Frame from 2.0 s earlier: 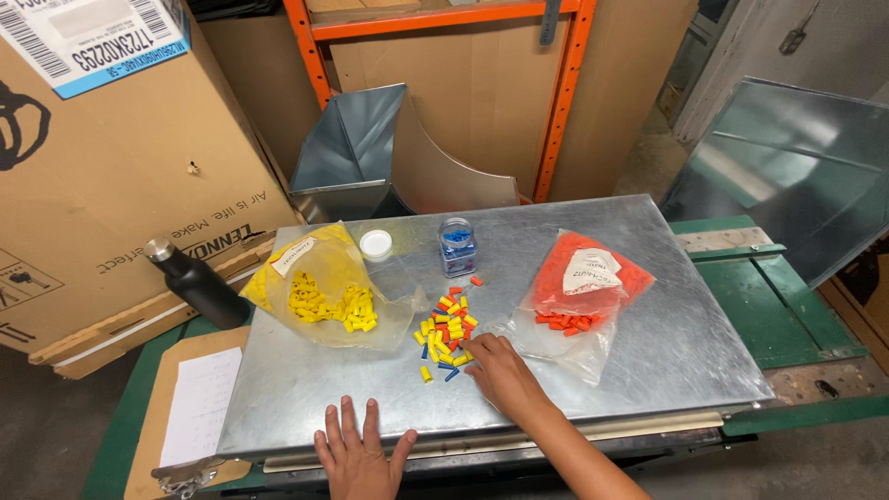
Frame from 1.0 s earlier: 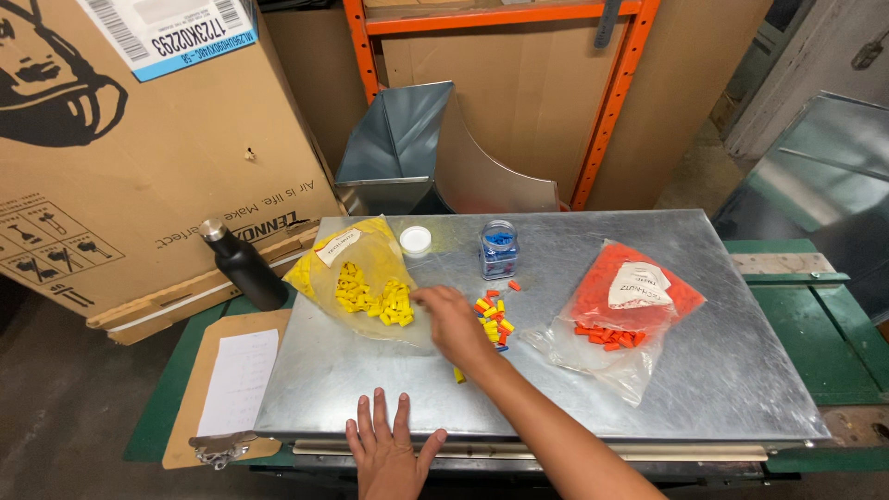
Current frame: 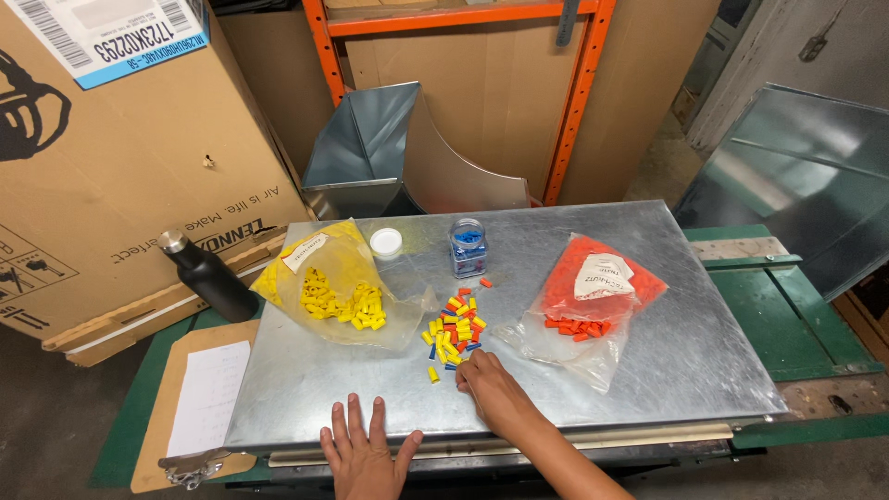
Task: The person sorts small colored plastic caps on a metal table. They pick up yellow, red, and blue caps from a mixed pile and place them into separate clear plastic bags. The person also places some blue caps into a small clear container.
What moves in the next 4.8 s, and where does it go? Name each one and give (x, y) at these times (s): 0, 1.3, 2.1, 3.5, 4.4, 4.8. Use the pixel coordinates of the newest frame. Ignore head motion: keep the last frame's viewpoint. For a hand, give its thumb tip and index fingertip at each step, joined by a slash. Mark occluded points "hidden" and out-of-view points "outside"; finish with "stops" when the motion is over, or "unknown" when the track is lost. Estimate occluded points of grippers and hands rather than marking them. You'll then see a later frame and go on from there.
red plastic cap: (486, 282) (486, 282) (486, 282) (486, 282) (538, 356) hidden
left hand: (420, 439)/(377, 398) (422, 439)/(378, 397) (423, 439)/(378, 397) (425, 439)/(379, 397) (422, 438)/(377, 398) (401, 418)/(381, 398)
right hand: (465, 385)/(461, 389) (542, 268)/(519, 254) (544, 272)/(548, 258) (505, 236)/(505, 247) (547, 366)/(543, 362) (597, 317)/(580, 304)

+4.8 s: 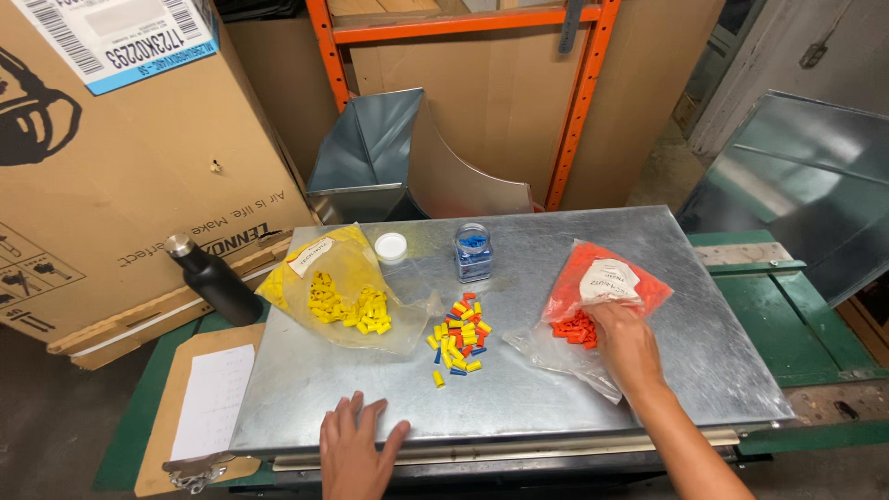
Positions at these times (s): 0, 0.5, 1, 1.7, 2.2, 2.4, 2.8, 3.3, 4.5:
yellow plastic cap: (483, 326) (483, 326) (491, 327) (366, 315) hidden hidden hidden hidden hidden
left hand: (403, 423)/(383, 403) (407, 386)/(375, 351) stops
right hand: (600, 323)/(582, 310) (524, 348)/(517, 341) (493, 339)/(487, 331) (367, 322)/(364, 315) (424, 288)/(417, 286) (484, 299)/(480, 301) (499, 323)/(494, 322) (510, 334)/(504, 325) (497, 317)/(477, 310)

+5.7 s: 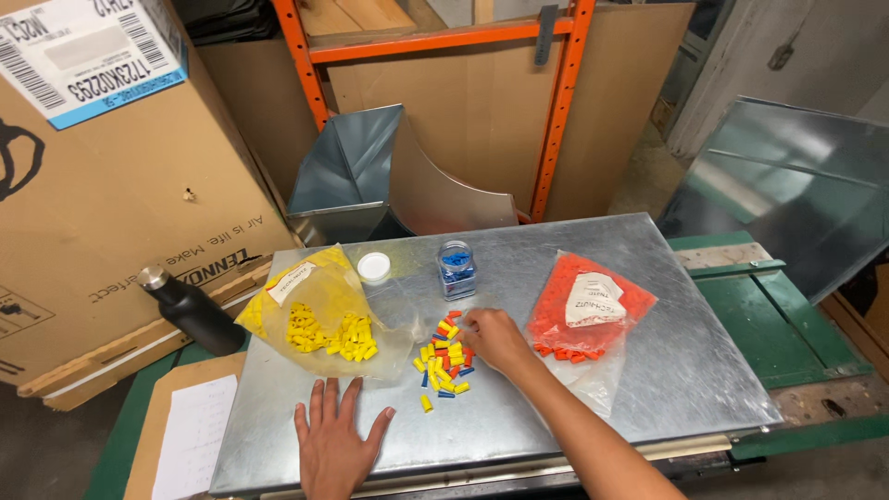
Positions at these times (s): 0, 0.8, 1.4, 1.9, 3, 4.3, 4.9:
clear bag of red caps: (583, 321) (583, 321) (578, 324) (577, 312) (571, 293) stops
red plastic cap: (464, 328) (565, 370) (576, 338) hidden hidden hidden hidden
red plastic cap: hidden (468, 351) (468, 351) (468, 351) (465, 350) (567, 315) hidden
right hand: (457, 338)/(463, 327) (565, 378)/(564, 380) (579, 339)/(577, 326) (532, 352)/(555, 306) (484, 358)/(460, 342) (576, 331)/(561, 312) (466, 403)/(465, 374)

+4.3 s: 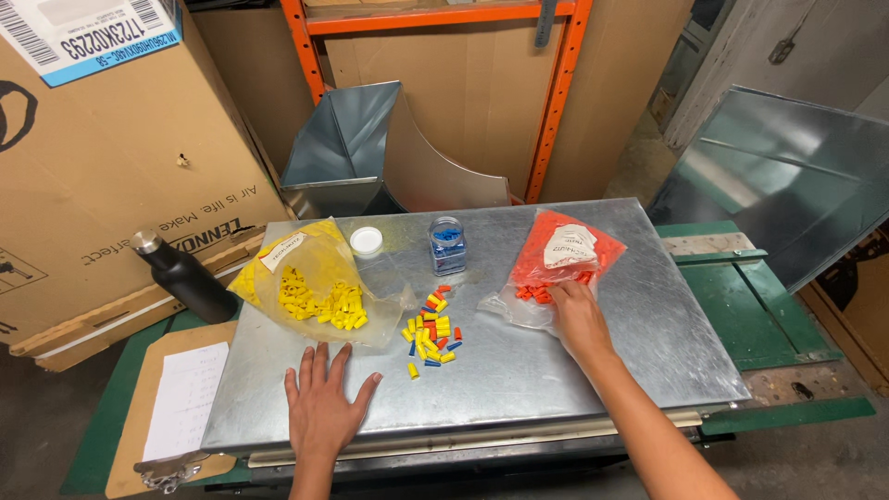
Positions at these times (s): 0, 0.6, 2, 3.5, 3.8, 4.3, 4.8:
blue plastic cap: (453, 346) (453, 346) (472, 340) hidden hidden hidden hidden
red plastic cap: (457, 333) (457, 333) (457, 333) (457, 333) (473, 345) (557, 285) hidden
right hand: (560, 307)/(547, 289) (451, 371)/(450, 343) (479, 343)/(478, 340) (457, 353)/(454, 333) (477, 351)/(473, 345) (559, 285)/(557, 280) (465, 327)/(450, 322)

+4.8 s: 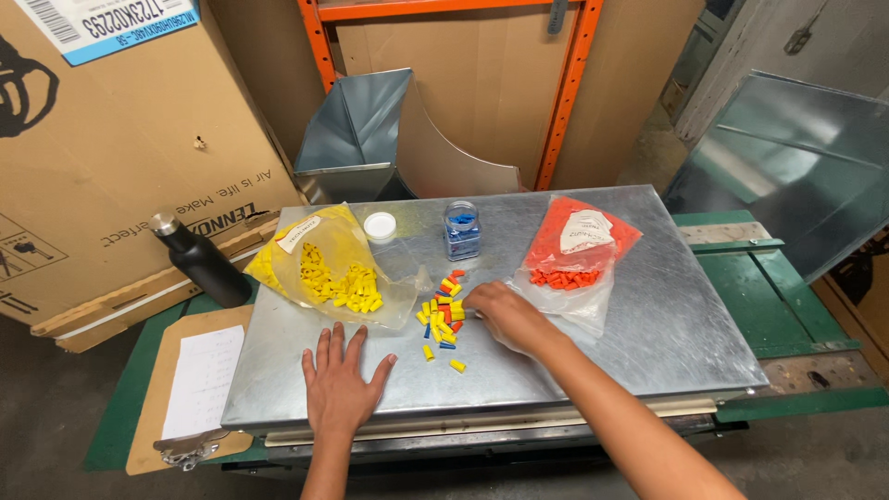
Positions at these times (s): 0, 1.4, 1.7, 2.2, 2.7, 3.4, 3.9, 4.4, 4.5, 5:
yellow plastic cap: hidden (455, 313) (457, 316) (475, 304) (373, 290) hidden hidden hidden hidden hidden
yellow plastic cap: hidden hidden hidden hidden hidden hidden (446, 282) (378, 280) (361, 284) hidden
right hand: (478, 313)/(462, 308) (431, 283)/(426, 284) (469, 320)/(450, 312) (485, 312)/(478, 310) (373, 299)/(370, 293) (439, 265)/(432, 265) (452, 304)/(439, 299) (383, 289)/(379, 284) (359, 292)/(354, 283) (433, 260)/(425, 259)

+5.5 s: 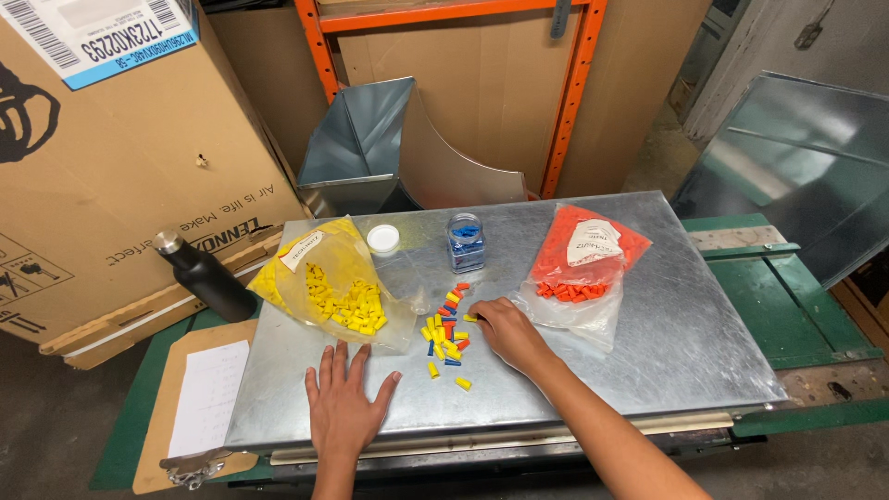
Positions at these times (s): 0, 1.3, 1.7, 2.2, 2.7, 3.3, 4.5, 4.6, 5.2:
red plastic cap: (463, 286) hidden (465, 297) (557, 293) hidden hidden hidden hidden hidden
yellow plastic cap: (461, 336) (461, 336) (461, 336) (461, 336) (461, 336) (460, 334) (331, 295) hidden hidden
right hand: (479, 323)/(470, 317) (457, 278)/(444, 271) (482, 297)/(465, 293) (564, 306)/(554, 301) (591, 280)/(584, 281) (482, 343)/(461, 336) (344, 308)/(327, 293) (363, 296)/(348, 287) (466, 307)/(453, 286)

